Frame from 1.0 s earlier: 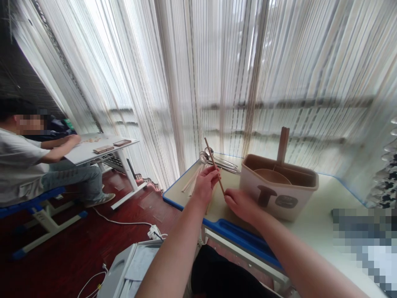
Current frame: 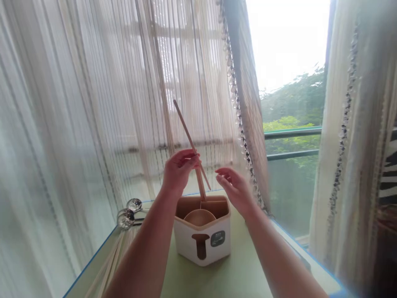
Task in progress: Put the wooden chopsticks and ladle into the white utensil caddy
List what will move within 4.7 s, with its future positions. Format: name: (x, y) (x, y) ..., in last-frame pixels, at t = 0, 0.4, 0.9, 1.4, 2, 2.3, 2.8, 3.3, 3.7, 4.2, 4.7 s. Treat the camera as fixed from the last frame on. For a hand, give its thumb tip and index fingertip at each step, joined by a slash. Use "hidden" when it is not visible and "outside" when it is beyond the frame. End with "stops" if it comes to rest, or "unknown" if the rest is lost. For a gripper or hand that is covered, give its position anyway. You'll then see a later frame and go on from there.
brown wooden chopstick: (192, 145) (198, 145) (204, 161) (203, 165) (205, 183) (205, 184) hidden hidden hidden hidden hidden
left hand: (199, 158)/(197, 153) (205, 164)/(204, 160) (207, 167)/(207, 163) (206, 172)/(206, 167) (208, 174)/(206, 165) (208, 173)/(201, 161) (210, 177)/(204, 168) (211, 182)/(207, 177) (212, 182)/(208, 176) (211, 186)/(209, 181) (207, 187)/(206, 182)
right hand: (217, 176)/(215, 174) (211, 190)/(209, 188) (210, 197)/(209, 198) (210, 194)/(209, 197) (213, 192)/(211, 196) (212, 194)/(209, 197) stops

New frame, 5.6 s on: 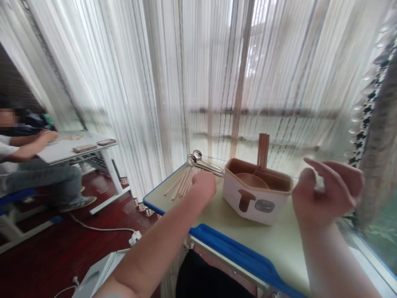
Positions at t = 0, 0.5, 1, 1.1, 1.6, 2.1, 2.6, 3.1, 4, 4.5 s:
brown wooden chopstick: hidden (203, 190) (198, 179) (197, 175) (198, 173) (219, 180) (249, 181) (292, 135) (301, 140) (261, 152)
right hand: (301, 174)/(306, 158) (216, 211)/(210, 198) (220, 201)/(214, 192) (219, 200)/(213, 191) (225, 191)/(221, 179) (224, 187)/(222, 181) (245, 185)/(245, 180) (286, 144)/(276, 143) (288, 154)/(286, 151) (263, 165)/(260, 166)

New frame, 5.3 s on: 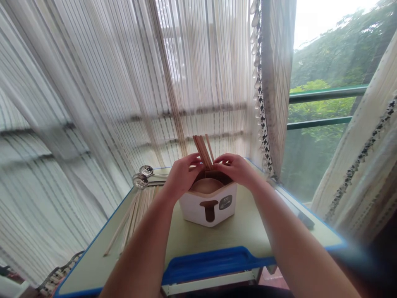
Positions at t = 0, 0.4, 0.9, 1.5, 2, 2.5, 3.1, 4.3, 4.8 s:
brown wooden chopstick: (152, 217) (152, 217) (152, 217) (152, 217) (152, 217) (152, 217) (166, 226) (187, 147) (204, 121)
left hand: (203, 165)/(204, 155) (201, 163)/(202, 157) (181, 154)/(181, 158) (143, 228)/(132, 227) (138, 230)/(134, 227) (131, 232)/(132, 228) (128, 233)/(131, 232) (184, 166)/(189, 159) (215, 139)/(212, 138)
right hand: (215, 165)/(214, 165) (214, 165)/(213, 166) (220, 158)/(219, 157) (164, 246)/(146, 245) (154, 258)/(140, 245) (149, 259)/(141, 252) (153, 257)/(154, 258) (219, 189)/(214, 188) (219, 156)/(216, 156)

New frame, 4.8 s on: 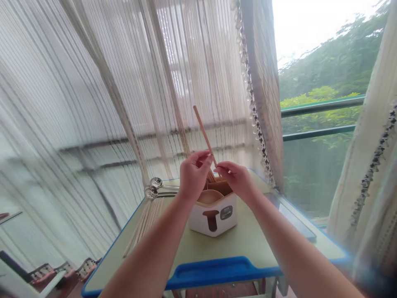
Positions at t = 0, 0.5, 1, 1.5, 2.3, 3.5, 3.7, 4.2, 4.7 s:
brown wooden chopstick: (206, 139) (210, 147) (208, 145) (210, 153) (214, 163) hidden hidden hidden hidden
bunch of brown wooden chopsticks: (210, 174) (210, 174) (210, 174) (205, 162) (206, 164) (210, 165) (226, 163) stops
left hand: (212, 158)/(211, 156) (215, 160)/(215, 158) (216, 156)/(213, 154) (216, 162)/(209, 151) (214, 163)/(208, 149) (217, 168)/(213, 162) (205, 164)/(196, 158) (208, 178)/(207, 172) (188, 187)/(185, 179)
right hand: (218, 170)/(216, 170) (219, 172)/(217, 170) (219, 178)/(215, 175) (225, 178)/(221, 176) (227, 178)/(223, 179) (224, 180)/(219, 177) (224, 180)/(219, 176) (225, 177)/(221, 174) (234, 173)/(231, 167)

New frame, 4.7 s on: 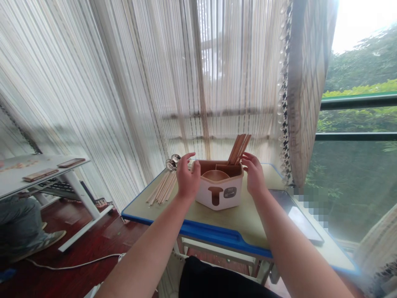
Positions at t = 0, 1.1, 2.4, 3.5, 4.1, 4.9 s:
pale wrapped disposable chopsticks: hidden hidden (171, 189) (167, 197) (183, 194) (212, 136)
left hand: (197, 161)/(196, 155) (156, 196)/(156, 191) (161, 190)/(161, 187) (158, 194)/(161, 186) (174, 201)/(177, 194) (190, 160)/(190, 151)
right hand: (244, 159)/(244, 153) (167, 204)/(163, 198) (184, 203)/(183, 201) (181, 206)/(181, 203) (195, 185)/(197, 184) (219, 117)/(219, 126)

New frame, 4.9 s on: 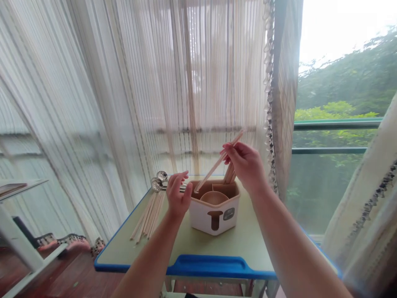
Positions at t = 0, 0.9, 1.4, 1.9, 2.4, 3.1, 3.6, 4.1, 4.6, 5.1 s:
pale wrapped disposable chopsticks: (218, 162) (213, 184) (203, 183) (203, 183) (203, 183) (222, 180) (204, 177) (203, 182) stops
bunch of brown wooden chopsticks: (230, 172) (230, 172) (230, 172) (228, 164) (215, 164) stops
left hand: (190, 185)/(188, 174) (205, 194)/(202, 185) (205, 195)/(202, 179) (207, 195)/(209, 179) (217, 202)/(218, 185) (223, 204)/(223, 190) (208, 191)/(208, 186) (203, 190)/(205, 191) (200, 184)/(200, 182) (202, 185)/(202, 185)
right hand: (226, 145)/(224, 152) (209, 184)/(212, 186) (217, 172)/(216, 166) (229, 166)/(226, 168) (221, 173)/(217, 170) (224, 171)/(222, 173) (226, 170)/(223, 165) (207, 182)/(204, 183) (203, 188)/(202, 188) (205, 189)/(203, 190)

